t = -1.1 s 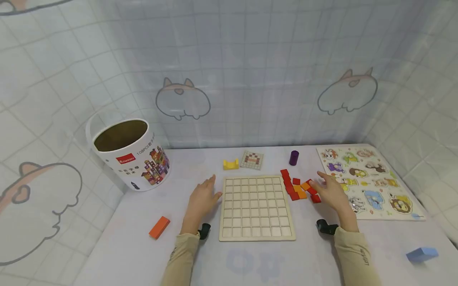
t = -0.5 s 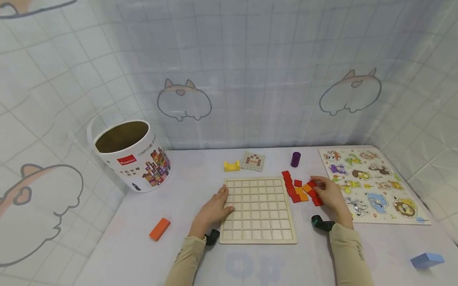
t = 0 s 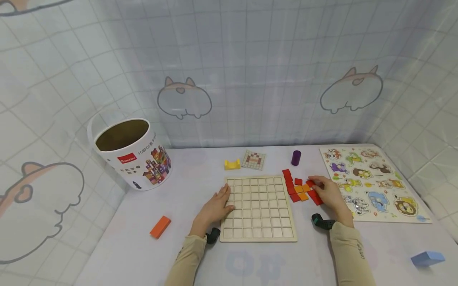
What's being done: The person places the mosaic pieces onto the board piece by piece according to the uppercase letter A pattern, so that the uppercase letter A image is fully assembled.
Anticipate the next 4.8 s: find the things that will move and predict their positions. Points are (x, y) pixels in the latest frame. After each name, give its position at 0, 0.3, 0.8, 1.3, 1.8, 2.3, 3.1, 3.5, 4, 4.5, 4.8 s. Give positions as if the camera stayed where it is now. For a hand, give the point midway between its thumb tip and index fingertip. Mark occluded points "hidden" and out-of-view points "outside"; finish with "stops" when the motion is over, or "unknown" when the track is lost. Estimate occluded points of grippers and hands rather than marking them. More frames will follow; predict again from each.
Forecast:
red square mosaic tile: (311, 183) (311, 182) (311, 177) (295, 173) (271, 176) (259, 178) (254, 182) stops
right hand: (307, 184) (309, 183) (308, 178) (292, 174) (266, 176) (253, 180) (248, 182) (250, 182) (275, 172) (299, 176) (297, 180)

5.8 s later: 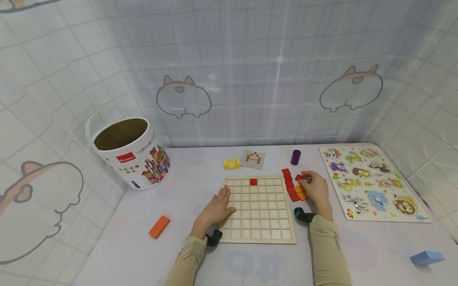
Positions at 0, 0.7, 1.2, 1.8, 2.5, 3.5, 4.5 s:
red square mosaic tile: (300, 178) (286, 170) (262, 176) (247, 187) stops
right hand: (297, 178) (283, 172) (258, 177) (242, 189) (241, 191) (278, 177) (310, 196)

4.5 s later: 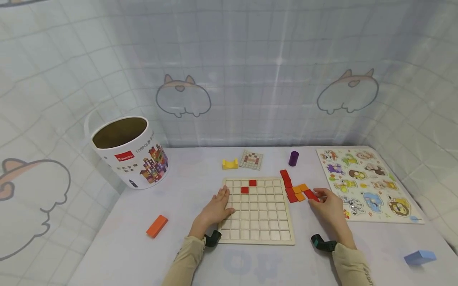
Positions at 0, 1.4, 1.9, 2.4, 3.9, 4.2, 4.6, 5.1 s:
red square mosaic tile: (315, 199) (300, 175) (278, 181) (265, 188) stops
red square mosaic tile: (308, 194) (308, 194) (308, 194) (308, 194) hidden hidden (304, 182) (304, 182)
right hand: (307, 197) (295, 176) (273, 182) (259, 189) (280, 175) (295, 175) (299, 182) (301, 185)

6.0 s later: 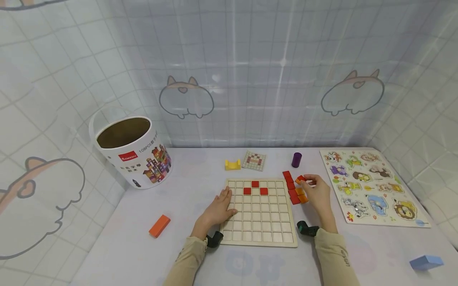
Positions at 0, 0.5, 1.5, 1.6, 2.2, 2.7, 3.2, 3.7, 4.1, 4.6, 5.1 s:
red square mosaic tile: (301, 178) (295, 178) (259, 189) (255, 190) (244, 197) (238, 198) stops
right hand: (299, 180) (291, 180) (252, 191) (249, 192) (238, 199) (231, 199) (232, 200) (232, 200) (242, 190) (273, 177) (278, 176)

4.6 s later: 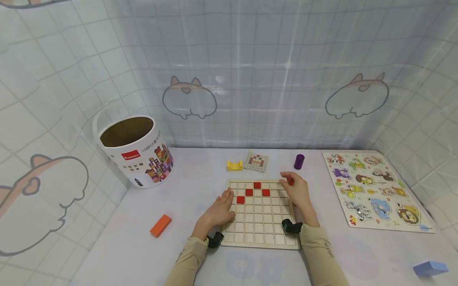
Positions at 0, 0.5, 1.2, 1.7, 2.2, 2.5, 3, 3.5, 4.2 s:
red square mosaic tile: (289, 176) (289, 177) (304, 177) (305, 177) (305, 178) (308, 177) (303, 175) (277, 177) (251, 196)
right hand: (275, 179) (280, 178) (303, 180) (306, 177) (303, 179) (305, 178) (300, 176) (274, 179) (246, 198)

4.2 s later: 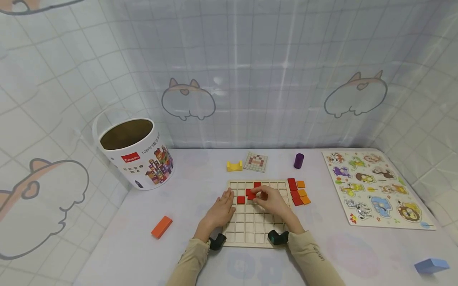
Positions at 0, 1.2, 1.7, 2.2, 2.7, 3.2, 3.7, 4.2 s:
red square mosaic tile: (251, 196) (240, 209) stops
right hand: (246, 198) (235, 210) (235, 207) (254, 191) (287, 179) (299, 184) stops

